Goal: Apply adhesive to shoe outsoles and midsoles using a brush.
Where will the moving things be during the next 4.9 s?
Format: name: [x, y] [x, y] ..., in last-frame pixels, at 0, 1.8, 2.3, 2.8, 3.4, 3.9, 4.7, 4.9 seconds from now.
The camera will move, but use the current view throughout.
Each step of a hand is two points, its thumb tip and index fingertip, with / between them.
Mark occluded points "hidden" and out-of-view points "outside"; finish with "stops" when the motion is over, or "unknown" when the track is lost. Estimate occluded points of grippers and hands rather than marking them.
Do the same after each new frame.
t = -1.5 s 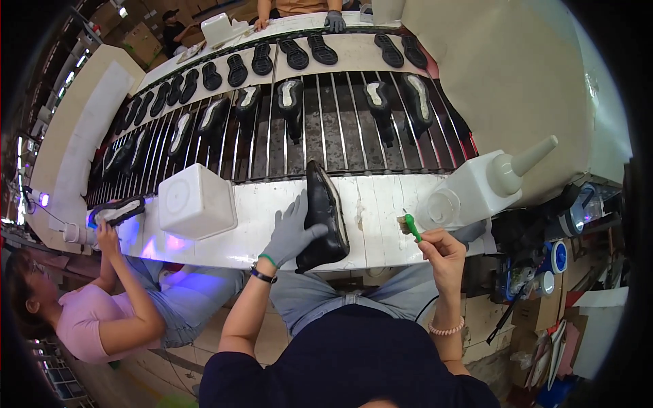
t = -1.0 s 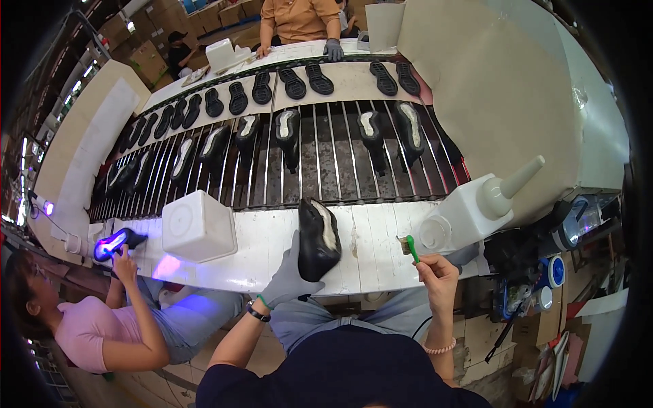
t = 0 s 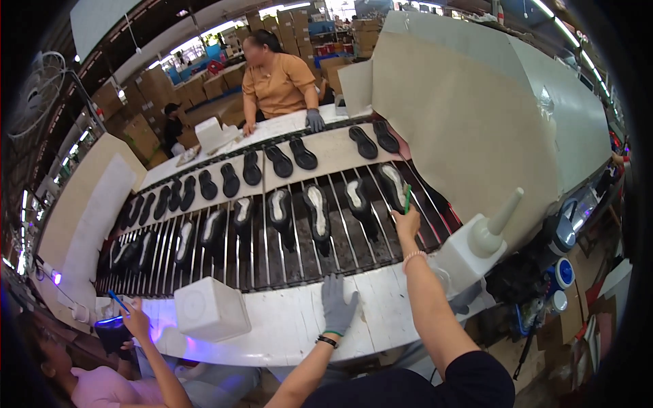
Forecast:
black boot with white underside: [394, 190] [345, 337] [347, 337] [361, 338] [358, 338] [359, 338] [358, 340] [355, 346]
green toothbrush: [407, 200] [443, 290] [439, 294] [385, 330] [387, 316] [392, 293] [382, 356] [383, 362]
left hand: [356, 295]/[341, 276] [359, 334]/[345, 316] [370, 338]/[354, 316] [378, 341]/[347, 322] [380, 338]/[353, 328] [377, 335]/[356, 326] [382, 337]/[359, 318] [383, 345]/[360, 318]
right hand: [390, 213]/[405, 209] [449, 297]/[455, 294] [443, 298]/[444, 300] [397, 333]/[394, 328] [396, 322]/[397, 322] [400, 298]/[404, 300] [390, 359]/[390, 353] [392, 363]/[391, 354]

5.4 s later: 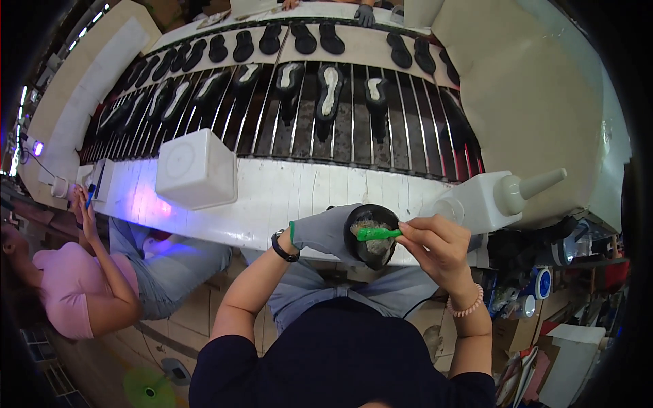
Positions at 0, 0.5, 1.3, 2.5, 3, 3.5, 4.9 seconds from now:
black boot with white underside: [371, 236] [375, 223] [350, 216] [371, 230] [389, 231] [387, 232] [374, 233]
green toothbrush: [387, 234] [408, 222] [457, 228] [409, 247] [422, 199] [421, 182] [413, 272]
left hand: [360, 264]/[384, 223] [358, 252]/[382, 224] [340, 248]/[354, 212] [358, 208]/[369, 203] [388, 242]/[379, 204] [387, 241]/[380, 206] [376, 204]/[381, 208]
right hand: [401, 238]/[405, 229] [407, 239]/[411, 234] [455, 243]/[459, 240] [420, 245]/[423, 240] [429, 207]/[433, 205] [434, 186]/[439, 185] [421, 275]/[424, 263]

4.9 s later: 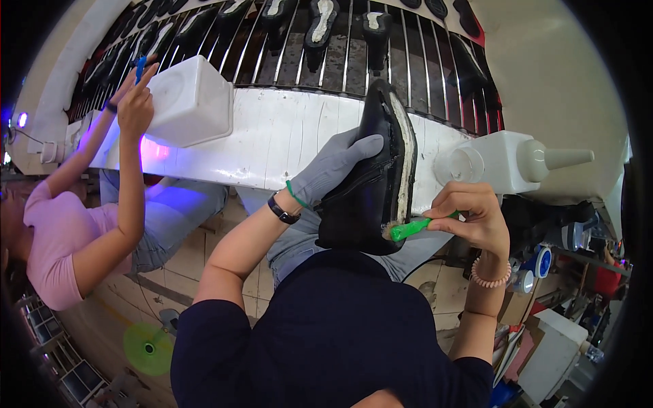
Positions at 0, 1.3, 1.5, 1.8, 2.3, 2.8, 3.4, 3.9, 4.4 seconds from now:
black boot with white underside: [375, 173] [376, 217] [370, 209] [372, 194] [354, 170] [359, 148] [439, 58] [411, 47] [411, 47]
green toothbrush: [418, 225] [413, 204] [407, 194] [415, 182] [480, 165] [467, 197] stops
left hand: [380, 138]/[385, 146] [393, 226]/[409, 206] [395, 203]/[409, 183] [382, 154]/[396, 165] [349, 129]/[373, 141] [328, 115]/[348, 113] [349, 184]/[341, 151] [372, 182]/[374, 164] [404, 241]/[393, 237]
right hand: [428, 230]/[433, 216] [423, 205]/[430, 195] [421, 197]/[430, 188] [426, 188]/[432, 178] [484, 180]/[489, 174] [380, 219]/[396, 179] [425, 76]/[431, 73] [373, 106]/[398, 89] [291, 196]/[282, 173]

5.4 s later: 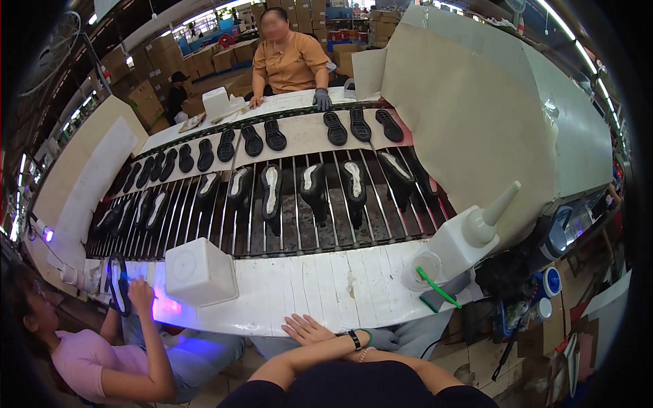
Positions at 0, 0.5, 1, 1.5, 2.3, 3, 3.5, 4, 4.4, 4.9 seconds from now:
black long-handled massage brush: [513, 340] [513, 340] [513, 340] [513, 340] [513, 340] [530, 320] [528, 321] [567, 314] [481, 253] [167, 224]
left hand: [397, 348]/[391, 348] [390, 350]/[392, 350] [397, 346]/[391, 347] [396, 347]/[393, 348] [389, 348]/[397, 351] [396, 307]/[408, 320] [394, 305]/[406, 317] [400, 310]/[413, 319] [402, 312]/[416, 319] [391, 309]/[400, 316]

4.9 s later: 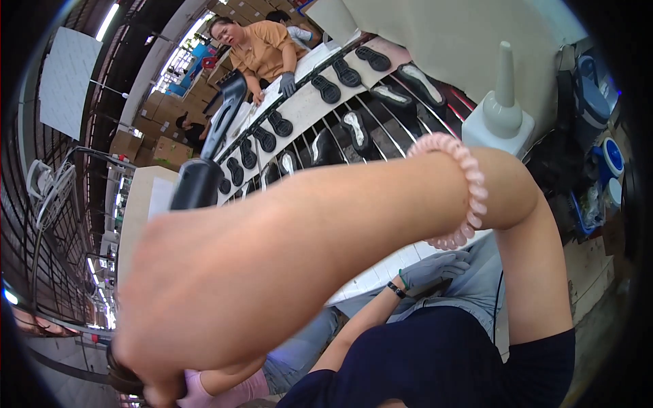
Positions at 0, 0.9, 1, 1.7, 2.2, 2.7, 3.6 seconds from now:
black long-handled massage brush: [168, 245] [250, 153] [359, 68] [612, 194] [596, 193] [555, 135] [429, 154]
left hand: [449, 244]/[464, 249] [418, 235]/[436, 226] [392, 214]/[406, 205] [373, 217]/[372, 209] [375, 220]/[374, 212] [377, 213]/[375, 205] [445, 243]/[428, 216]
right hand: [265, 338]/[235, 371] [276, 175]/[271, 164] [348, 88]/[357, 100] unknown

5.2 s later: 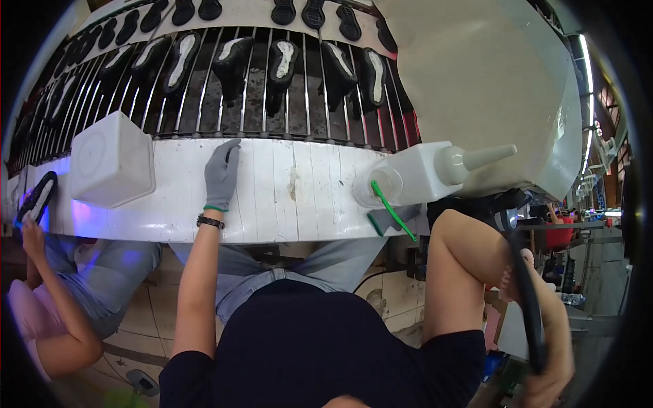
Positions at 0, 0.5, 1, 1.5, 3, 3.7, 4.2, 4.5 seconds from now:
black long-handled massage brush: [535, 342] [537, 366] [534, 372] [556, 349] [555, 338] [535, 337] [510, 338] [518, 314]
right hand: [522, 407]/outside outside outside/[515, 399] [537, 397]/[539, 390] [531, 395]/[524, 391] [506, 400]/[505, 394] [497, 403]/[493, 394] [532, 373]/[513, 379]

